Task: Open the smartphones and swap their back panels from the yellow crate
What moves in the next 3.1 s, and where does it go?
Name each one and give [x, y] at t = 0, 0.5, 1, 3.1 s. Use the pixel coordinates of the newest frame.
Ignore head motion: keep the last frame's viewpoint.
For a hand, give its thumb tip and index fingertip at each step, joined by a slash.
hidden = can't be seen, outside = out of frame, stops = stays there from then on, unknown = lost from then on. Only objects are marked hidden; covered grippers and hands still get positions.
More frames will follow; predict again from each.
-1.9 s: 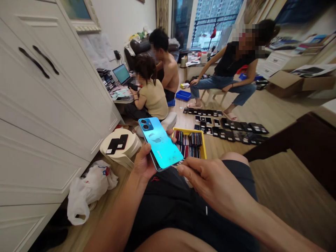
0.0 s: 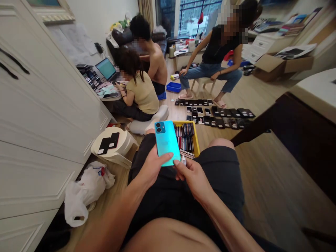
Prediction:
turquoise smartphone: [167, 143] [172, 143] [175, 148] [164, 140]
small white glue tube: [183, 161] [187, 164] [191, 170] hidden
left hand: [174, 153]/[171, 145] [180, 165]/[177, 165] [183, 172]/[179, 171] [172, 157]/[169, 158]
right hand: [173, 159]/[176, 168] [176, 161]/[180, 170] [180, 168]/[181, 177] [272, 132]/[284, 138]

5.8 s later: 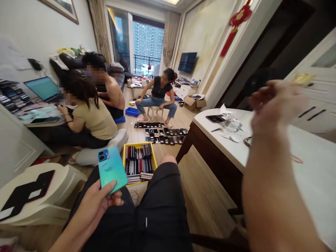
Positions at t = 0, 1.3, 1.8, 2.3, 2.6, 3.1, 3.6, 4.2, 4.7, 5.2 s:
turquoise smartphone: [112, 170] [117, 181] [116, 183] [105, 195] [98, 204] [103, 208] [113, 200] [113, 194] [112, 193] [115, 193]
left hand: [118, 181]/[115, 185] [119, 200]/[120, 197] [120, 210]/[121, 208] [108, 226]/[112, 214] [100, 201]/[101, 190] [106, 203]/[107, 191] [109, 186]/[112, 198] [110, 182]/[108, 201] [111, 182]/[124, 180] [116, 180]/[129, 180]

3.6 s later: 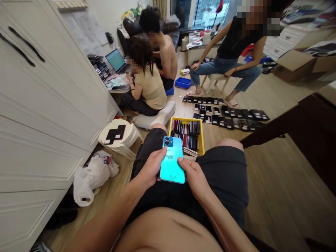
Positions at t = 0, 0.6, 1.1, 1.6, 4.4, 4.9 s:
turquoise smartphone: [172, 160] [173, 155] [172, 154] [175, 155] [172, 134] [161, 134]
left hand: [170, 147]/[170, 158] [169, 144]/[168, 159] [171, 145]/[181, 147] [176, 144]/[188, 148] [160, 120]/[175, 124] [152, 122]/[168, 126]
right hand: [177, 157]/[179, 169] [178, 157]/[184, 175] stops

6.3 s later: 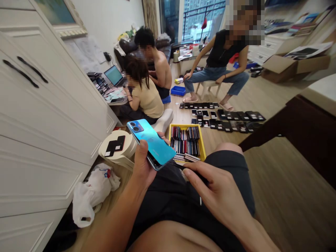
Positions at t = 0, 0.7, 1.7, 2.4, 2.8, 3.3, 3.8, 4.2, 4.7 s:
turquoise smartphone: [151, 143] [150, 143] [151, 144] [151, 143] [152, 144] [159, 147] [166, 150] [163, 148] [159, 145]
black tweezers: [185, 169] [184, 170] [186, 164] [199, 159] [195, 163] [200, 150] [196, 150] [200, 149] [198, 164]
left hand: [143, 138]/[159, 135] [144, 140]/[157, 133] [142, 138]/[158, 135] [140, 136]/[157, 134] [143, 135]/[156, 133] [150, 132]/[162, 139] [157, 134]/[167, 139] [158, 133]/[166, 138] [153, 132]/[160, 137]
right hand: [186, 169]/[181, 169] [185, 173]/[179, 170] [189, 165]/[182, 167] [201, 157]/[199, 159] [198, 162]/[194, 167] [193, 154]/[185, 158] [182, 149]/[180, 147] [185, 148]/[184, 154] [194, 164]/[189, 166]

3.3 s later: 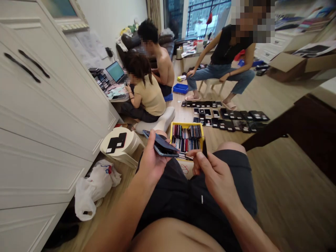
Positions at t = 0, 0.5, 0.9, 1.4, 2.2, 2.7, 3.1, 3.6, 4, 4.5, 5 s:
turquoise smartphone: [162, 144] [169, 148] [166, 145] [162, 142] [167, 142] [166, 142] [166, 143] [168, 146] [166, 147] [176, 154] [177, 157]
black tweezers: [204, 148] [200, 148] [204, 148] [202, 163] [195, 157] [195, 157] [191, 158] [190, 158] [212, 152] [203, 161] [208, 160]
left hand: [153, 129]/[165, 136] [159, 131]/[170, 137] [162, 130]/[169, 135] [157, 129]/[164, 134] [168, 131]/[172, 136] [167, 131]/[169, 134] [167, 131]/[169, 137] [170, 132]/[171, 139] [166, 134]/[171, 144] [169, 138]/[181, 145] [172, 152]/[182, 151]
right hand: [197, 153]/[188, 156] [185, 147]/[183, 146] [189, 146]/[187, 152] [198, 163]/[193, 165] [189, 155]/[198, 172] [190, 155]/[197, 174] [190, 159]/[201, 175] [190, 160]/[198, 175] [211, 155]/[209, 169] [193, 163]/[189, 153] [193, 161]/[189, 156]

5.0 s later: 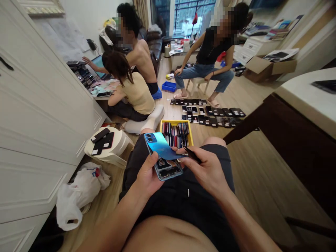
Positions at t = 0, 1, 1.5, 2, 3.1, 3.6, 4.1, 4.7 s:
turquoise smartphone: [163, 154] [157, 148] [159, 148] hidden [153, 141] [160, 142] [156, 140] [162, 144]
black tweezers: [192, 155] [187, 164] hidden hidden [189, 164] [190, 160] [189, 168] [190, 163]
left hand: [157, 150]/[168, 148] [170, 149]/[158, 138] [178, 149]/[168, 139] unknown
right hand: [178, 157]/[175, 152] [176, 160]/[173, 163] [179, 164]/[181, 166] [194, 160]/[189, 162] [184, 160]/[182, 168] [189, 162]/[186, 166] [181, 163]/[185, 176] [191, 166]/[188, 168]

